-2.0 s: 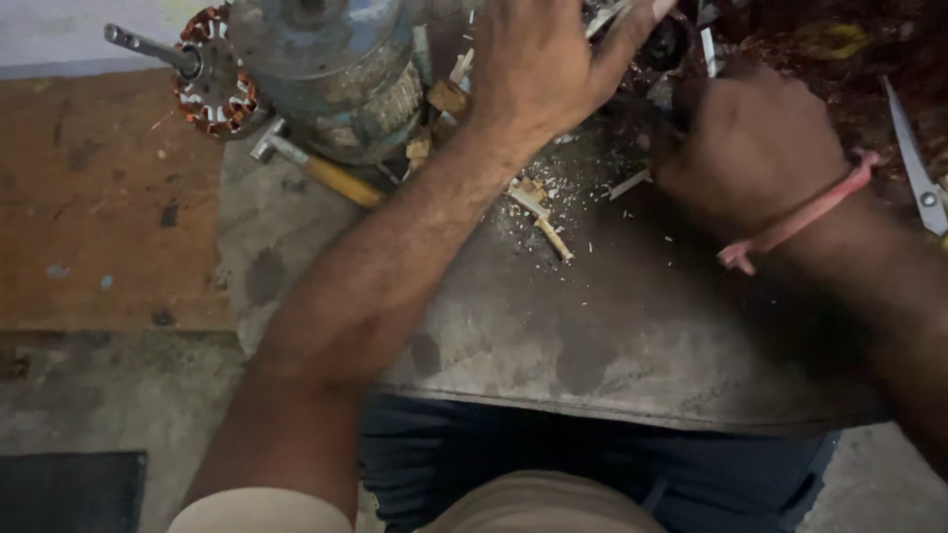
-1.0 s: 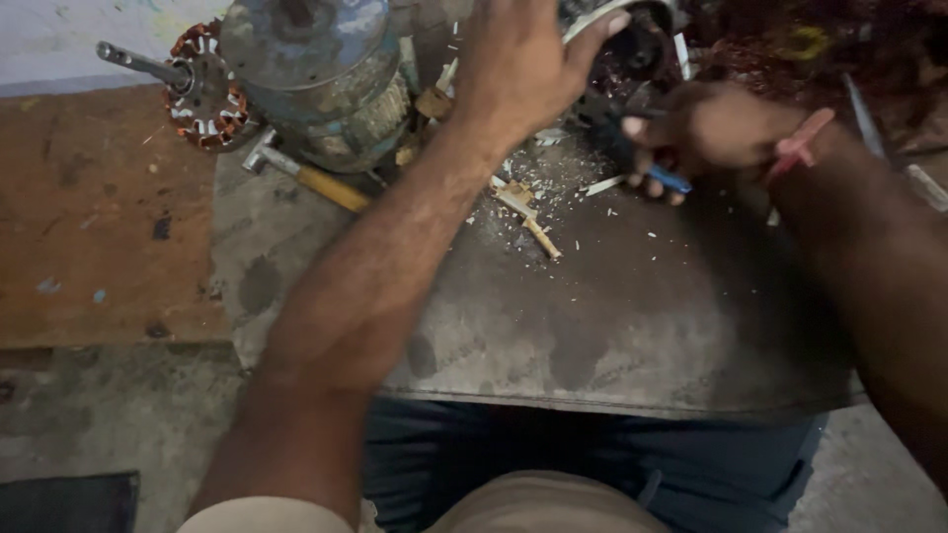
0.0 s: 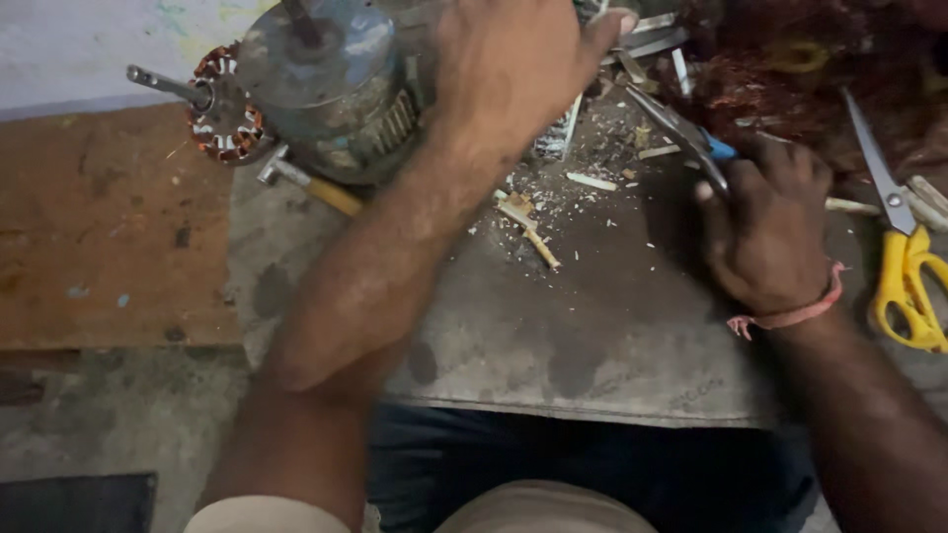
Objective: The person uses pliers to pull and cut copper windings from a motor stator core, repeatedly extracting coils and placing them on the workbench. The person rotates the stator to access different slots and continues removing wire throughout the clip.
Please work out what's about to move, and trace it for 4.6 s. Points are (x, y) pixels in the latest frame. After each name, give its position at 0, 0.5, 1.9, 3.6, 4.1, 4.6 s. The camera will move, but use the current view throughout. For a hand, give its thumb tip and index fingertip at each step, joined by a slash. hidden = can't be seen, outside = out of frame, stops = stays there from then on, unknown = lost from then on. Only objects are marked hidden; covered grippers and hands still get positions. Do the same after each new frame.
finned metal motor stator housing: (570, 74) (580, 83) hidden hidden hidden (598, 62)
blue-handled long-nose pliers: (693, 141) (697, 134) (689, 154) (678, 158) (644, 141) (650, 151)
right hand: (705, 191)/(722, 173) (704, 185)/(717, 174) (695, 205)/(714, 179) (733, 119)/(694, 164) (696, 230)/(684, 161) (672, 199)/(683, 164)

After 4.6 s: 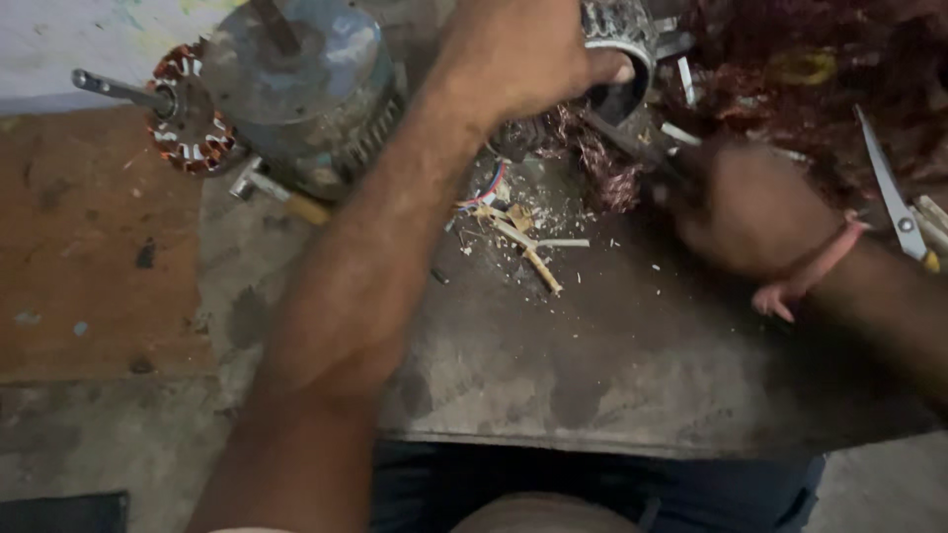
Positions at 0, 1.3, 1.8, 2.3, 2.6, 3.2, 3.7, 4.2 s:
blue-handled long-nose pliers: (644, 155) (674, 211) (650, 190) (644, 177) (616, 136) (634, 142) (595, 195) (768, 151)
tangled bundle of copper windings: (600, 160) (595, 160) (595, 160) (595, 160) (581, 149) (586, 151) (592, 164) (592, 164)
right hand: (667, 206)/(677, 170) (691, 206)/(674, 232) (676, 143)/(667, 195) (649, 128)/(640, 166) (644, 220)/(666, 188) (632, 170)/(664, 168) (586, 250)/(610, 248) (773, 212)/(785, 201)

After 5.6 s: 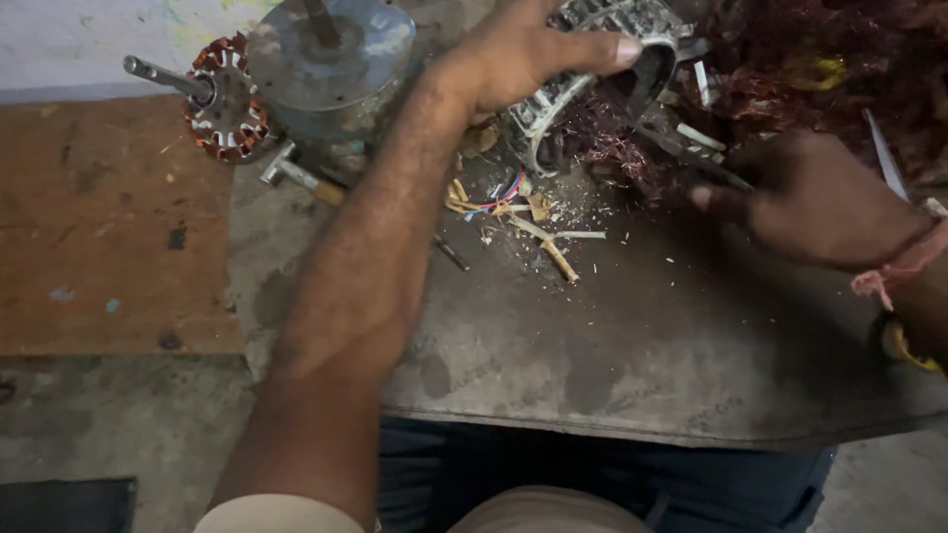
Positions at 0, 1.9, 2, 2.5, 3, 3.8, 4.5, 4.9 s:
finned metal motor stator housing: (595, 77) (584, 66) (578, 57) (601, 51) (591, 66) (583, 76) (587, 85) (585, 87)
blue-handled long-nose pliers: (696, 160) hidden hidden hidden hidden (777, 209) stops
left hand: (623, 65)/outside (635, 27)/outside (627, 16)/outside (624, 19)/outside (625, 45)/outside (600, 57)/(599, 34) (607, 51)/(600, 34) (609, 47)/(605, 50)
right hand: (698, 202)/(731, 215) (573, 194)/(674, 12) (563, 189)/(659, 1) (598, 138)/(646, 15) (628, 88)/(666, 14) (603, 131)/(666, 11) (608, 128)/(674, 14) (601, 118)/(666, 26)

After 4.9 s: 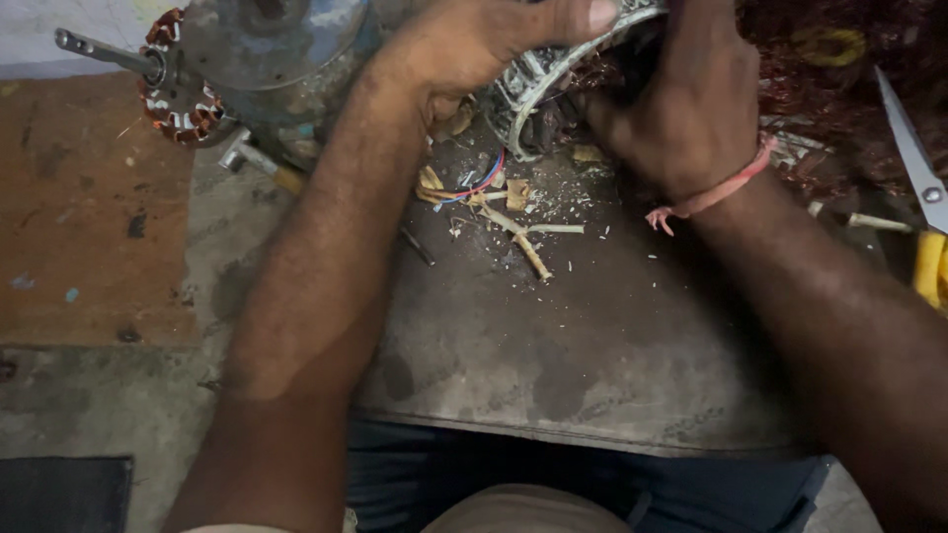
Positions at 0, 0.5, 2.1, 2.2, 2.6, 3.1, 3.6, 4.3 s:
blue-handled long-nose pliers: (791, 213) (791, 213) (791, 213) (791, 213) (791, 213) (748, 184) (811, 259) (626, 137)
tangled bundle of copper windings: (585, 86) (585, 86) (585, 86) (585, 86) (585, 86) (585, 86) (585, 86) (602, 97)
left hand: (595, 13)/(596, 15) outside/(542, 9) outside/(512, 0) outside outside outside (590, 6)/outside outside
right hand: (593, 98)/outside (611, 84)/(661, 21) (635, 85)/outside (663, 76)/(708, 8) (697, 143)/(722, 106) (743, 232)/(786, 195) (766, 293)/(803, 274) (643, 219)/(686, 182)

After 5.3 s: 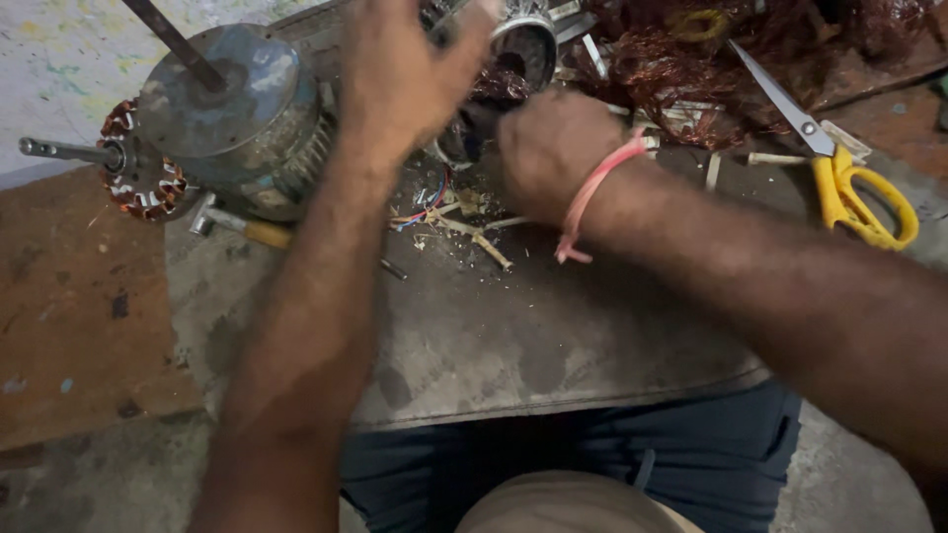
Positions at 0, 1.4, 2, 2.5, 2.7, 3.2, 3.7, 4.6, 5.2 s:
finned metal motor stator housing: (489, 67) (482, 60) (483, 64) (491, 54) (490, 51) (489, 51) (489, 35) (495, 47) (480, 72)
blue-handled long-nose pliers: (486, 121) (493, 123) (549, 198) (633, 199) (639, 190) (627, 143) (672, 150) stops
tangled bundle of copper windings: (501, 81) (512, 97) (515, 109) (537, 123) (537, 123) (537, 123) (511, 98) (535, 98) (526, 100)
left hand: (496, 13)/outside (515, 28)/outside (500, 13)/outside (514, 14)/outside (511, 16)/outside (499, 8)/outside (492, 4)/outside (502, 10)/outside (448, 13)/(462, 15)
right hand: (489, 160)/(515, 145) (500, 178)/(523, 175) (513, 157)/(543, 197) (616, 241)/(630, 229) (634, 221)/(657, 209) (645, 166)/(680, 123) (499, 168)/(482, 137) (535, 110)/(569, 35) (538, 135)/(562, 80)

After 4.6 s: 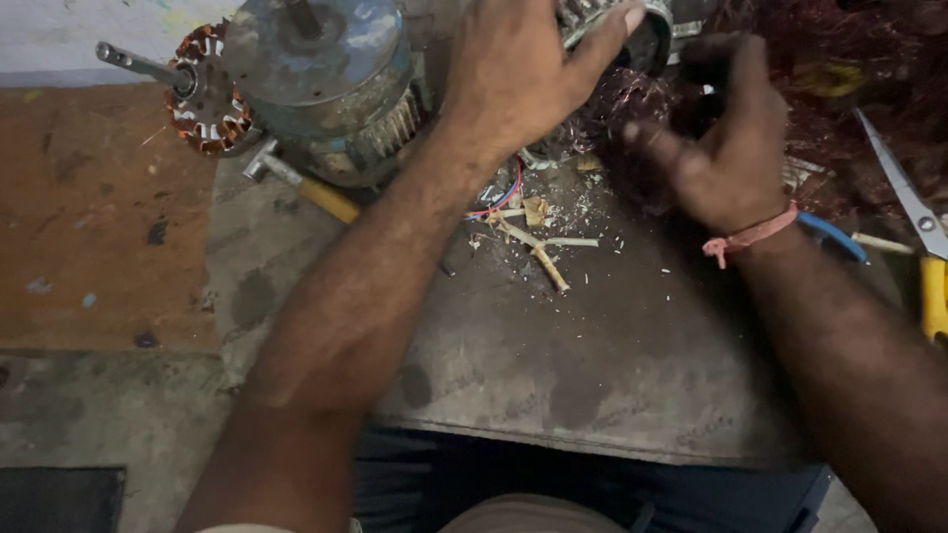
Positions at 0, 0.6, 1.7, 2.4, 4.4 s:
finned metal motor stator housing: (607, 56) (584, 78) (583, 79) (584, 83) (589, 91)
blue-handled long-nose pliers: (815, 227) (815, 227) (815, 227) (758, 214) (598, 144)
tangled bundle of copper windings: (634, 118) (621, 118) (640, 123) (639, 147) (628, 105)
left hand: (628, 19)/outside (571, 10)/(579, 14) (566, 13)/(576, 22) (582, 15)/(590, 3) (619, 46)/outside
right hand: (630, 131)/(693, 62) (623, 157)/(668, 107) (646, 118)/(685, 93) (759, 265)/(786, 230) (584, 181)/(600, 182)

